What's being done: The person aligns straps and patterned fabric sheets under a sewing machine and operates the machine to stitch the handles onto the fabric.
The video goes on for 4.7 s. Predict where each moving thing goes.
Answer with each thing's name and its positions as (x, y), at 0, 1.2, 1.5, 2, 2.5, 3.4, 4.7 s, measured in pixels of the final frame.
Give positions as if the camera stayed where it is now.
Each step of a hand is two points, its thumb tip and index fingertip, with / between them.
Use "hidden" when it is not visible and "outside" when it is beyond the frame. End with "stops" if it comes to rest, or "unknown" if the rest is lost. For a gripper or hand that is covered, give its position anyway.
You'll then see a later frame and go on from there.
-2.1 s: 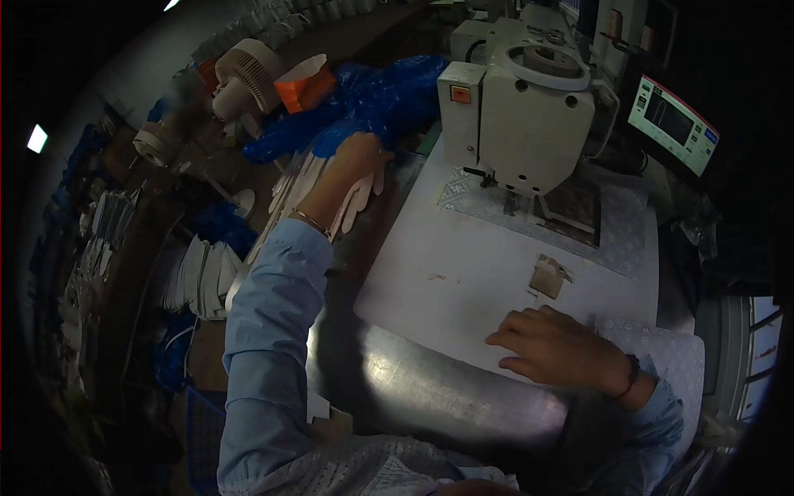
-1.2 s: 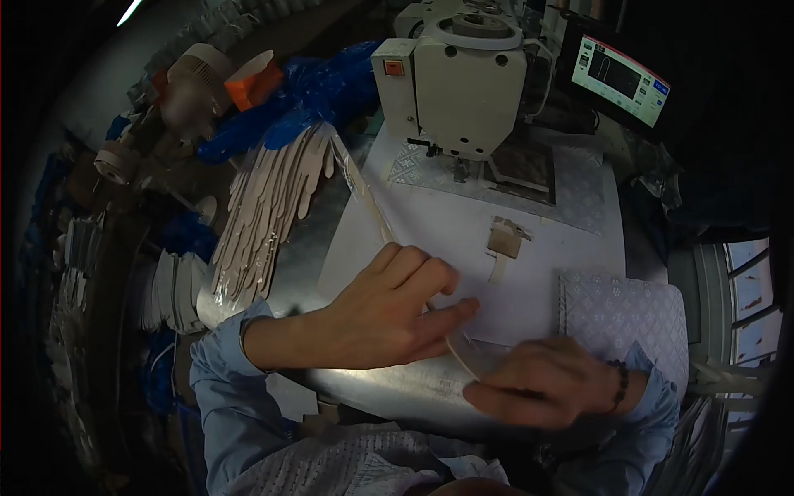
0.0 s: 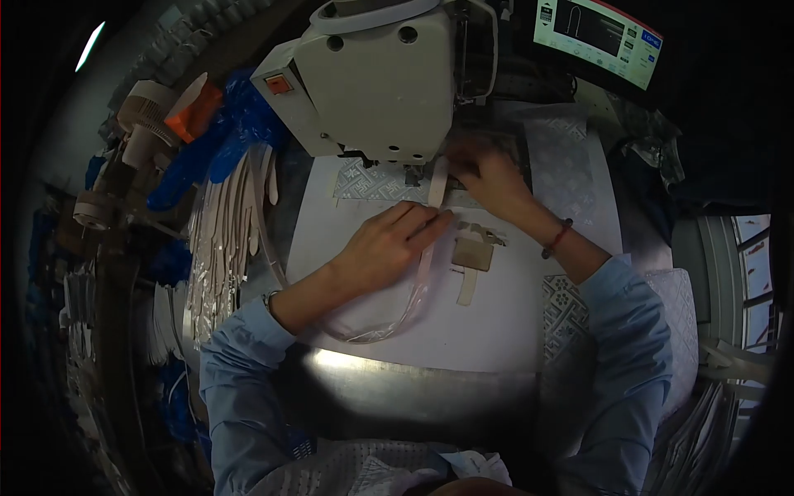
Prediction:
pale pink handle strap: (370, 336) (369, 314) (367, 316) (369, 317) (370, 323) (370, 309) (359, 327)
silver patterned fabric sheet: (464, 198) (464, 198) (464, 198) (452, 201) (448, 201) (443, 196) (459, 201)
left hand: (422, 242)/(449, 218) (416, 216)/(437, 196) (415, 217)/(436, 198) (415, 220)/(434, 201) (408, 233)/(428, 205) (407, 221)/(423, 203) (388, 244)/(408, 224)
right hand: (454, 166)/(451, 156) (460, 173)/(443, 165) (462, 168)/(437, 163) (468, 189)/(434, 182) (463, 193)/(440, 187) (460, 189)/(442, 184) (548, 151)/(558, 135)

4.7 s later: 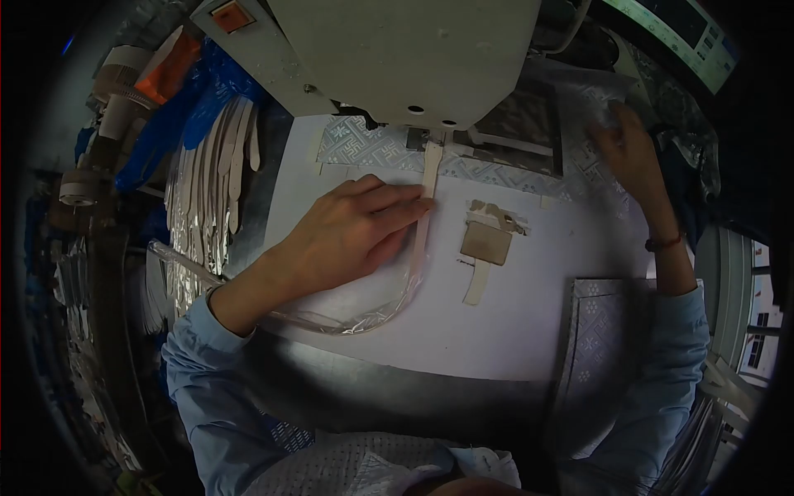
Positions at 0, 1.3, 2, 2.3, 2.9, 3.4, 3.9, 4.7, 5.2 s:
pale pink handle strap: (356, 325) (272, 315) (272, 315) (272, 315) (272, 315) (272, 315) (272, 315) (272, 315) (316, 325)
silver patterned fabric sheet: (478, 170) (484, 172) (402, 162) (421, 158) (423, 161) (389, 155) (375, 146) (373, 145) (371, 141)
left hand: (394, 229)/(421, 204) (364, 96)/(360, 72) (269, 108)/(262, 90) (272, 112)/(263, 90) (269, 111)/(265, 92) (264, 132)/(268, 108) (275, 127)/(276, 87) (273, 132)/(269, 82) (307, 303)/(345, 277)
right hand: (590, 127)/(602, 110) (609, 88)/(611, 97) (569, 117)/(574, 102) (534, 232)/(545, 194) (532, 234)/(547, 193) (534, 232)/(543, 191) (536, 230)/(543, 191) (536, 229)/(542, 192) (470, 292)/(444, 264)

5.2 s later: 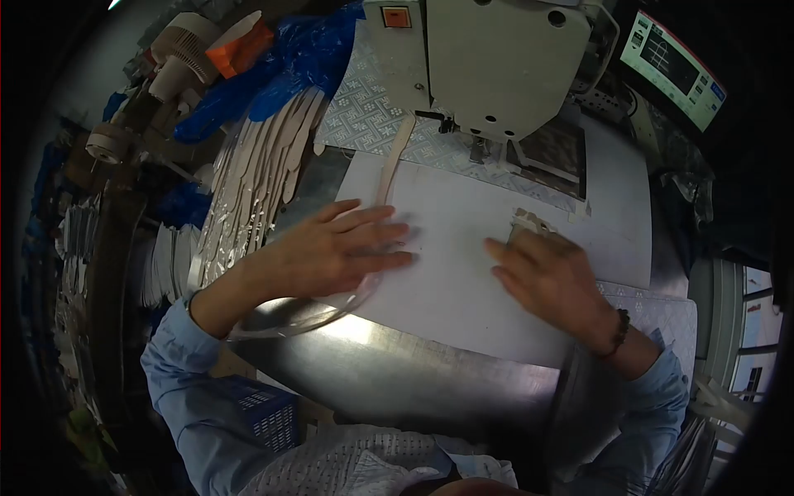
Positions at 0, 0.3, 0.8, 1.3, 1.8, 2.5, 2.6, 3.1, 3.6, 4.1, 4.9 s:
pale pink handle strap: (365, 291) (429, 264) (426, 320) (393, 396) (394, 371) (402, 341) (400, 341) (395, 334) stops
left hand: (359, 271)/(406, 247) (429, 255)/(469, 224) (399, 307)/(426, 272) (555, 187)/(594, 203) (497, 287)/(517, 301) (480, 214)/(510, 198) (476, 210)/(506, 192) (478, 199)/(503, 187) (482, 193)/(506, 180) (482, 192)/(502, 181) (482, 193)/(500, 183)
right hand: (507, 274)/(492, 244) (426, 307)/(395, 284) (583, 233)/(555, 227) (438, 345)/(422, 348) (582, 185)/(560, 181) (519, 153)/(514, 150) (522, 157)/(511, 145) (524, 167)/(508, 154) (525, 170)/(507, 154) (528, 168)/(506, 149) (528, 161)/(506, 143)

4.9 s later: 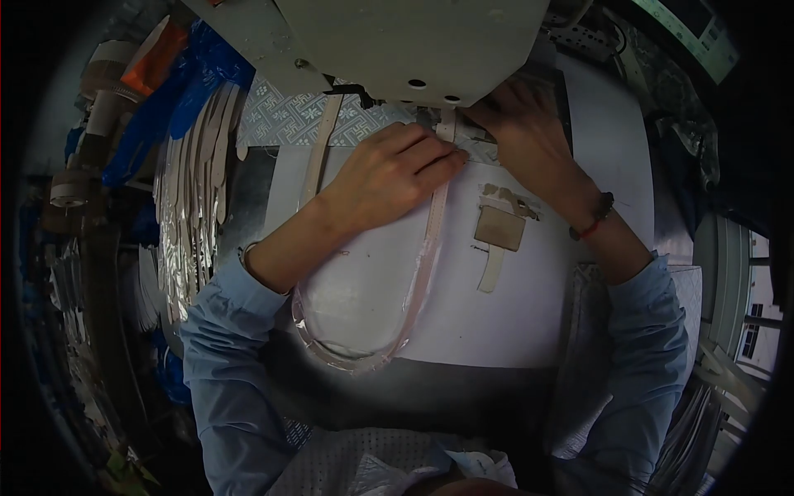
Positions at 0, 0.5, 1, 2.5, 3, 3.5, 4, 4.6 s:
pale pink handle strap: (351, 365) (351, 363) (349, 364) (357, 366) (358, 373) (346, 390) (353, 364) (359, 368)
silver patterned fabric sheet: (362, 122) (362, 122) (362, 122) (361, 125) (359, 126) (351, 135) (362, 124) (372, 124)
left hand: (434, 172)/(457, 157) (435, 168)/(454, 155) (432, 168)/(458, 153) (416, 189)/(439, 161) (417, 188)/(438, 168) (398, 220)/(423, 196) (408, 209)/(429, 181) (235, 162)/(254, 137)
right hand: (494, 120)/(461, 101) (491, 120)/(462, 106) (485, 121)/(463, 115) (492, 161)/(459, 146) (490, 167)/(462, 152) (470, 205)/(446, 188) (468, 220)/(449, 203) (449, 250)/(448, 210)

